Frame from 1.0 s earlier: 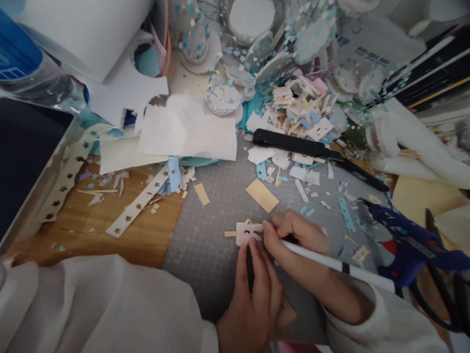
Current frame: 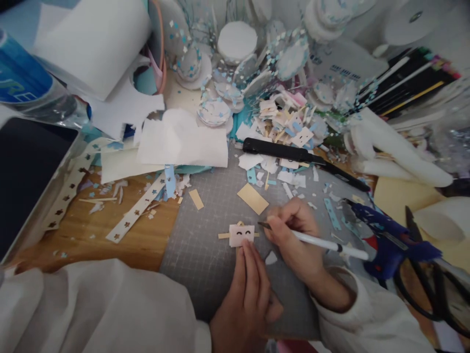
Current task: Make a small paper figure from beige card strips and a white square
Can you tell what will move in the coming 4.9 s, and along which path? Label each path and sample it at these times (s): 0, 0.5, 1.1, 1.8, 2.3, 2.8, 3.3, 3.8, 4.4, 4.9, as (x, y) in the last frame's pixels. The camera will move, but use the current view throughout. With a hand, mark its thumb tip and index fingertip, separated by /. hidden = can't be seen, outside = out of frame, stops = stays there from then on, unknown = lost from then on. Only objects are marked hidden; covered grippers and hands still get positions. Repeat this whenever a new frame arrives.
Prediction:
white marker pen: (314, 241) (308, 259) (304, 264) (339, 243) (338, 234) (315, 236) (305, 238) (293, 259) (272, 271) (284, 257)
white square paper figure with beige limbs: (242, 235) (242, 234) (242, 234) (234, 229) (246, 246) stops
small white pen cap: hidden hidden hidden hidden (237, 192) (230, 207) (234, 221) (240, 231) (237, 239) (238, 224)
left hand: (280, 293)/(262, 286) (273, 296)/(258, 282) (270, 293)/(258, 291) (272, 324)/(255, 279) (254, 202)/(239, 225) (247, 220)/(246, 214) (247, 233)/(242, 234) (253, 236)/(225, 247) (258, 237)/(221, 247) (252, 213)/(238, 241)
right hand: (271, 216)/(283, 227) (253, 232)/(270, 251) (254, 230)/(268, 254) (290, 205)/(295, 212) (304, 203)/(300, 209) (305, 209)/(283, 225) (285, 211)/(272, 226) (259, 241)/(262, 247) (245, 246)/(244, 250) (264, 239)/(265, 246)

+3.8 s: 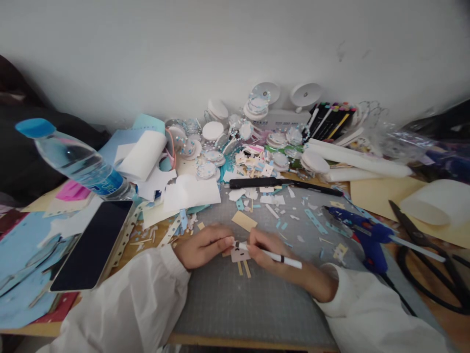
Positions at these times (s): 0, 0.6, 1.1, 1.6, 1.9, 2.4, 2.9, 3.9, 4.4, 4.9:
white marker pen: (270, 255) (264, 272) (265, 255) (275, 232) (280, 234) (274, 232) (276, 236) (289, 208) stops
white square paper figure with beige limbs: (240, 255) (240, 255) (240, 255) (239, 252) (233, 253) (242, 163) (249, 174) stops
small white pen cap: (233, 243) (232, 249) (232, 239) (248, 212) (259, 218) (256, 217) (256, 220) (287, 224) stops
left hand: (236, 240)/(225, 256) (238, 240)/(223, 258) (232, 225)/(234, 251) (238, 270)/(248, 240) (235, 266)/(238, 247) (246, 167)/(244, 152) (238, 207)/(241, 192) (198, 265)/(207, 255) (188, 218)/(186, 199) (172, 208)/(176, 205)
right hand: (247, 248)/(254, 255) (242, 257)/(245, 263) (250, 246)/(257, 255) (269, 217)/(271, 236) (271, 214)/(272, 235) (269, 213)/(270, 235) (265, 217)/(269, 235) (325, 238)/(301, 216) unknown

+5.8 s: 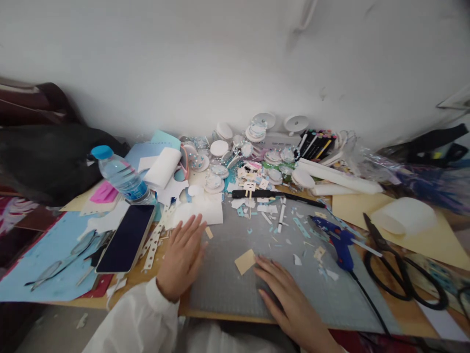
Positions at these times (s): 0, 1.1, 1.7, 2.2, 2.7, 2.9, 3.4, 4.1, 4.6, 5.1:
black utility knife: (253, 194) (253, 194) (253, 194) (253, 194) (253, 194) (253, 194) (253, 194) (253, 194) (269, 176) (286, 207)
left hand: (204, 245)/(210, 224) (247, 294)/(247, 268) (251, 302)/(249, 273) (251, 304)/(246, 269) (254, 301)/(246, 268) (253, 296)/(247, 266) (253, 293)/(249, 263) (250, 294)/(247, 266) (251, 297)/(247, 265) (245, 298)/(252, 279)
right hand: (265, 292)/(253, 269) (262, 285)/(249, 269) (262, 286)/(250, 270) (263, 286)/(252, 263) (261, 285)/(252, 266) (262, 285)/(252, 267) (271, 282)/(261, 267) (256, 196)/(250, 191) (270, 185)/(263, 170) (285, 213)/(281, 199)

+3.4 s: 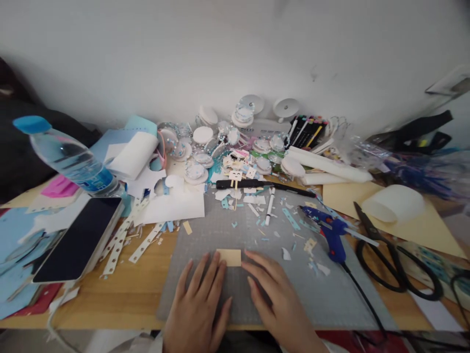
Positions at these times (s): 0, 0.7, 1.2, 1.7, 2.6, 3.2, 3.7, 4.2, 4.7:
black utility knife: (239, 184) (238, 186) (252, 161) (271, 196) (262, 216) (265, 226) (268, 256) (264, 268) (264, 261)
left hand: (233, 297)/(229, 263) (229, 300)/(227, 266) (230, 302)/(227, 265) (222, 306)/(232, 282) (239, 289)/(238, 263) (240, 288)/(238, 263) (239, 286)/(238, 263) stops
right hand: (255, 283)/(243, 266) (241, 187)/(234, 182) (253, 170)/(246, 155) (269, 202)/(265, 187) (256, 213)/(251, 207) (250, 225)/(249, 212) (246, 240)/(242, 250) (246, 253)/(246, 257) (245, 246)/(248, 252)

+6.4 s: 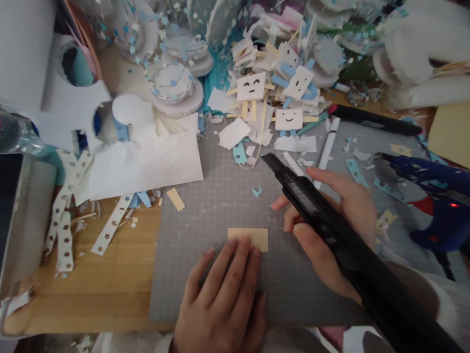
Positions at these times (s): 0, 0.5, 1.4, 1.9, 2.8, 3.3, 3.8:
black utility knife: (345, 245) (337, 227) (415, 298) (295, 302) (280, 307) hidden hidden
right hand: (287, 223)/(305, 174) (292, 211)/(305, 170) (338, 266)/(380, 240) (273, 277)/(271, 276) (270, 278)/(263, 289) unknown

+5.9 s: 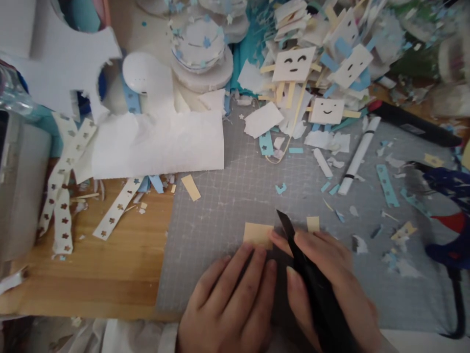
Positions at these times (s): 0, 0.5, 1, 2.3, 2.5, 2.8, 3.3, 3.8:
black utility knife: (316, 289) (315, 289) (314, 289) (312, 286) (314, 289) (316, 294) (342, 338) (341, 339)
left hand: (260, 293)/(275, 268) (264, 301)/(278, 276) (263, 299)/(275, 274) (255, 294)/(274, 271) (255, 294)/(273, 274) (252, 302)/(273, 286) (235, 319)/(258, 280) (235, 302)/(269, 256)

